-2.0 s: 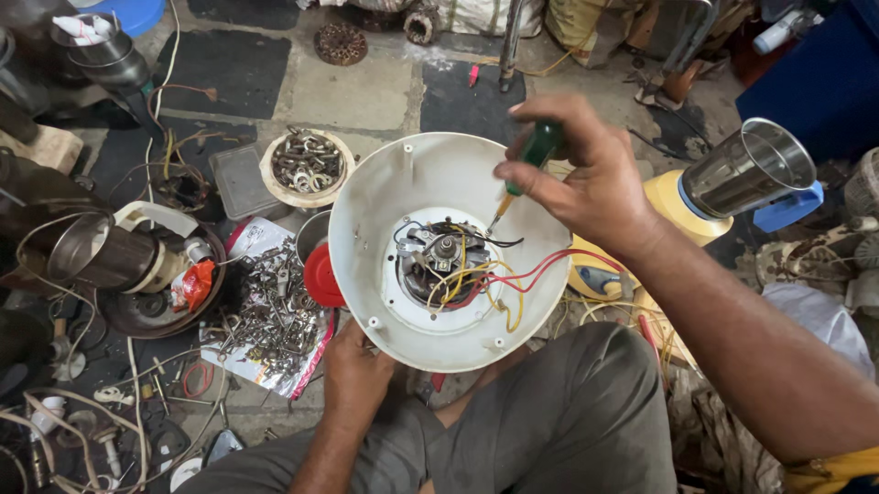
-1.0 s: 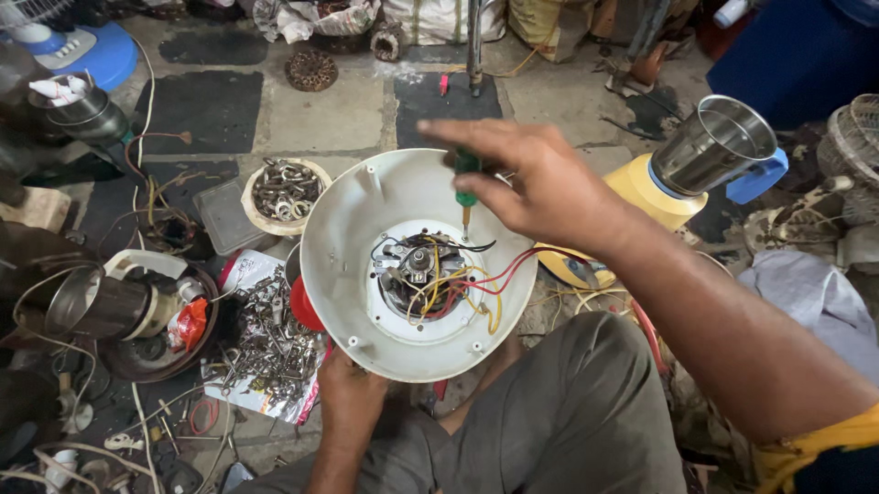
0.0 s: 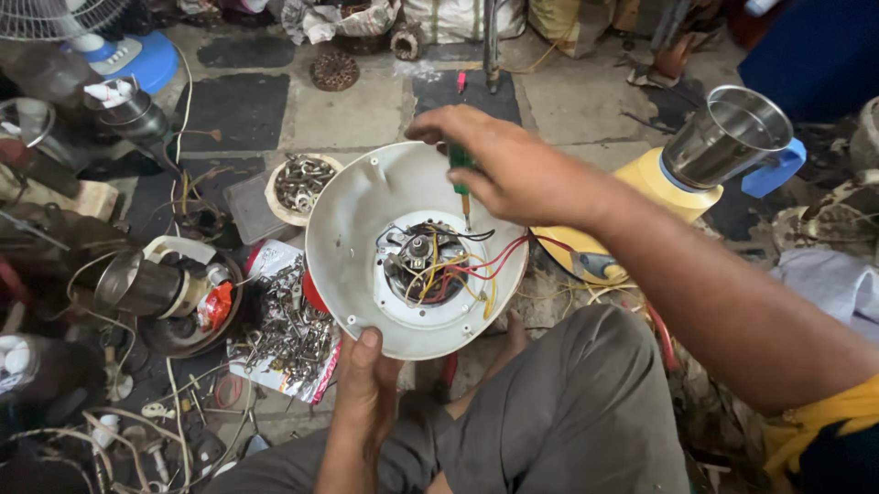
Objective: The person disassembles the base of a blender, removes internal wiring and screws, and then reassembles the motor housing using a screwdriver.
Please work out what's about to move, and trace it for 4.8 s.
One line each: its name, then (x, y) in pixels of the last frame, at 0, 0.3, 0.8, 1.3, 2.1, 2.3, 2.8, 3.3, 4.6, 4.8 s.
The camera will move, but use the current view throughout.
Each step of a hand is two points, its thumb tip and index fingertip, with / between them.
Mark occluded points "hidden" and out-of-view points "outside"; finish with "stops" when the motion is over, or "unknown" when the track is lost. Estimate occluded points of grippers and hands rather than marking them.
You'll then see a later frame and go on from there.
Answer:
green-handled screwdriver: (463, 178) (465, 170) (464, 184) (463, 191) hidden hidden hidden (520, 468) (490, 478) (490, 478)
left hand: (371, 333)/(371, 287) (371, 337)/(371, 284) (369, 344)/(366, 290) (389, 342)/(373, 290) (323, 358)/(306, 329) (190, 418)/(182, 411) (280, 450)/(285, 438) (238, 393)/(241, 375) (433, 409)/(448, 407) (465, 427)/(464, 413)
right hand: (452, 177)/(422, 129) (440, 178)/(453, 135) (454, 165)/(473, 141) (480, 159)/(512, 150) unknown

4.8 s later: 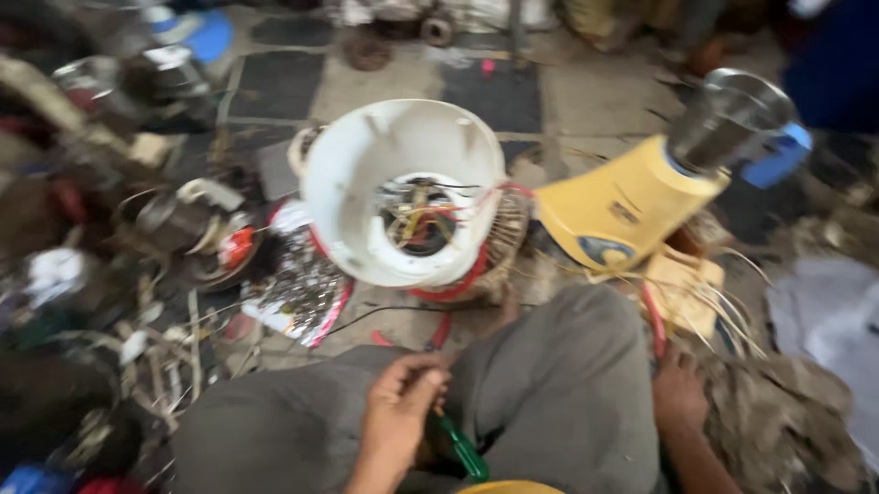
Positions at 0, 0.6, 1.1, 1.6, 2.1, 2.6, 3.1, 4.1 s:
white blender motor housing: (404, 196) (404, 196) (404, 196) (404, 196) (404, 196) (408, 204) (420, 199) (425, 200)
large red-handled pliers: (655, 327) (802, 328) (709, 274) (496, 294) (489, 284) (349, 170) (345, 186) (351, 182)
small metal bolt: hidden hidden (443, 366) (408, 337) (406, 331) (365, 287) (327, 246) hidden
left hand: (434, 378)/(437, 367) (453, 384)/(462, 383) (438, 371)/(446, 368) (408, 335)/(428, 333) (408, 330)/(428, 327) (326, 268)/(366, 242) (339, 263)/(368, 242) (350, 263)/(374, 243)
right hand: (646, 368)/(670, 351) (751, 318)/(751, 323) (729, 252)/(720, 217) (545, 328)/(572, 134) (542, 295)/(550, 143) (340, 197)/(314, 92) (336, 199)/(306, 115) (347, 211)/(315, 111)

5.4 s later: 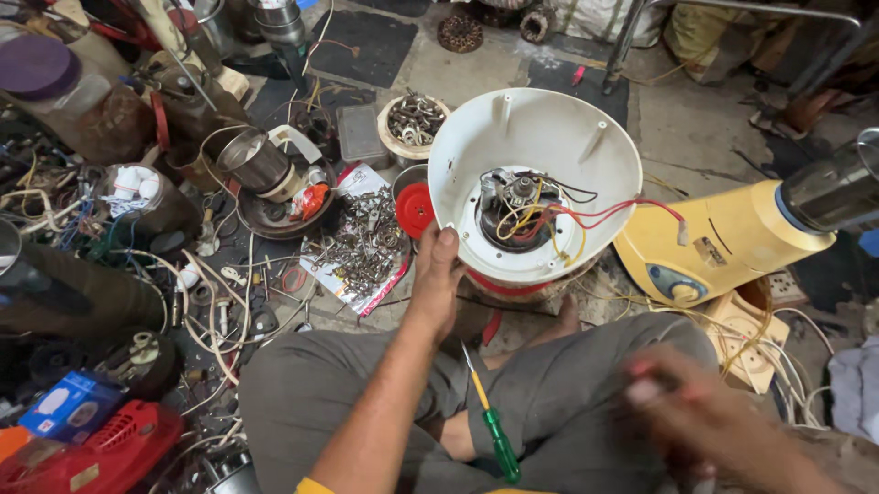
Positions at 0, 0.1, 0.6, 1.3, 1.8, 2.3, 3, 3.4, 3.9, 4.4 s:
white blender motor housing: (533, 189) (533, 188) (537, 186) (530, 172) (535, 172) (534, 169) (513, 172) (523, 172) (532, 171) (539, 171)
large red-handled pliers: (666, 398) (593, 417) (540, 432) stops
left hand: (443, 236)/(454, 215) (444, 236)/(455, 214) (456, 237)/(450, 208) (462, 233)/(449, 198) (462, 235)/(450, 200) (463, 233)/(449, 196) (456, 227)/(448, 192) (467, 223)/(450, 194) (459, 229)/(450, 194) (458, 231)/(447, 196)
right hand: (649, 397)/(644, 380) (577, 433)/(576, 399) (475, 231)/(470, 216) (475, 241)/(473, 221) (476, 243)/(472, 221) (494, 238)/(479, 210) (510, 226)/(491, 206) (514, 226)/(484, 202) (504, 229)/(479, 204) (486, 214)/(466, 195)

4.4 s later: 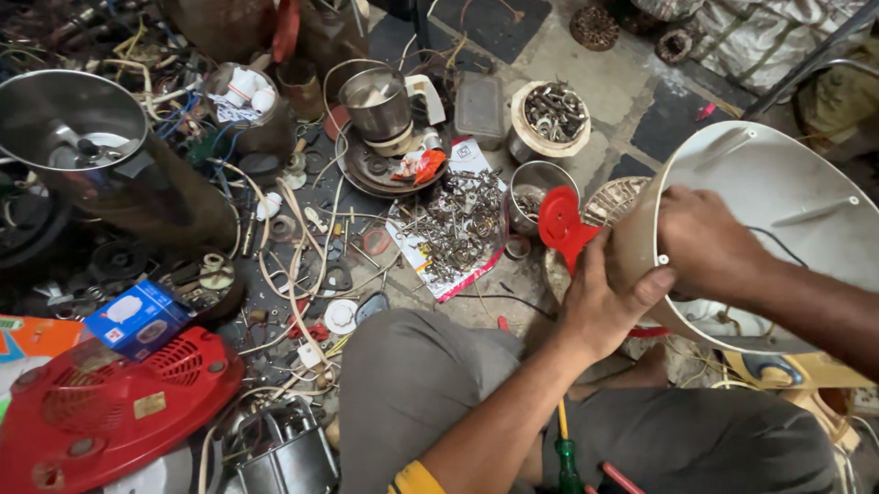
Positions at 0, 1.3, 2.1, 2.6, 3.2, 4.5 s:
left hand: (669, 284)/(609, 226) (537, 397)/(521, 391) (397, 305)/(394, 295) (400, 302)/(398, 295) (472, 313)/(463, 304) (554, 370)/(575, 371)
right hand: (651, 260)/(633, 231) (713, 421)/(704, 396) (575, 378)/(564, 360) (590, 366)/(574, 345) (600, 359)/(598, 348) (603, 432)/(608, 406)

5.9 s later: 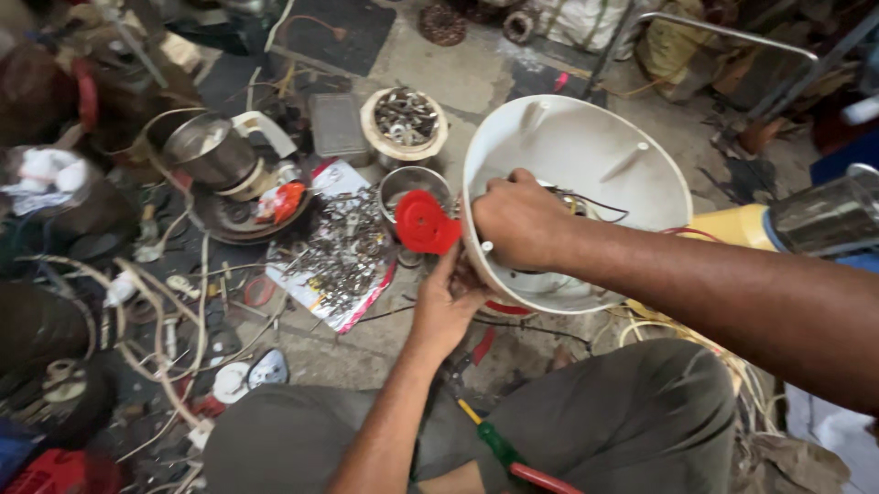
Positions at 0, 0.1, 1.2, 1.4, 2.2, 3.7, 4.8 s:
white blender motor housing: (574, 206) (574, 204) (554, 217) stops
small metal bolt: hidden hidden (485, 340) (443, 372) (387, 296) hidden hidden
left hand: (496, 290)/(470, 234) (495, 289)/(471, 234) (451, 285)/(445, 263) (411, 298)/(407, 276) (357, 285)/(362, 272) (346, 293)/(347, 284) (339, 294)/(338, 281)
right hand: (494, 252)/(493, 243) (481, 258)/(483, 242) (517, 348)/(515, 328) (460, 372)/(455, 356) (386, 313)/(378, 273) (321, 246)/(338, 215) (337, 250)/(360, 218)

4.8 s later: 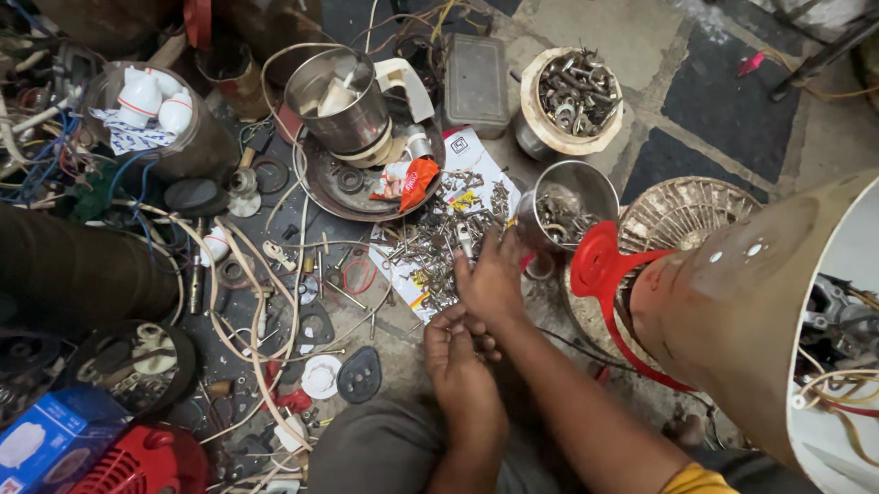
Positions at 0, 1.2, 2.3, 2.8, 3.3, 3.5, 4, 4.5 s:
left hand: (461, 326)/(463, 310) (483, 327)/(490, 314) (321, 263)/(326, 251) (303, 267)/(309, 253) (309, 264)/(317, 251) stops
right hand: (452, 255)/(484, 221) (465, 208)/(472, 195) (455, 376)/(433, 347) (452, 288)/(438, 255) (440, 264)/(437, 237) (445, 266)/(433, 235) (422, 256)/(400, 223) (411, 266)/(391, 232)

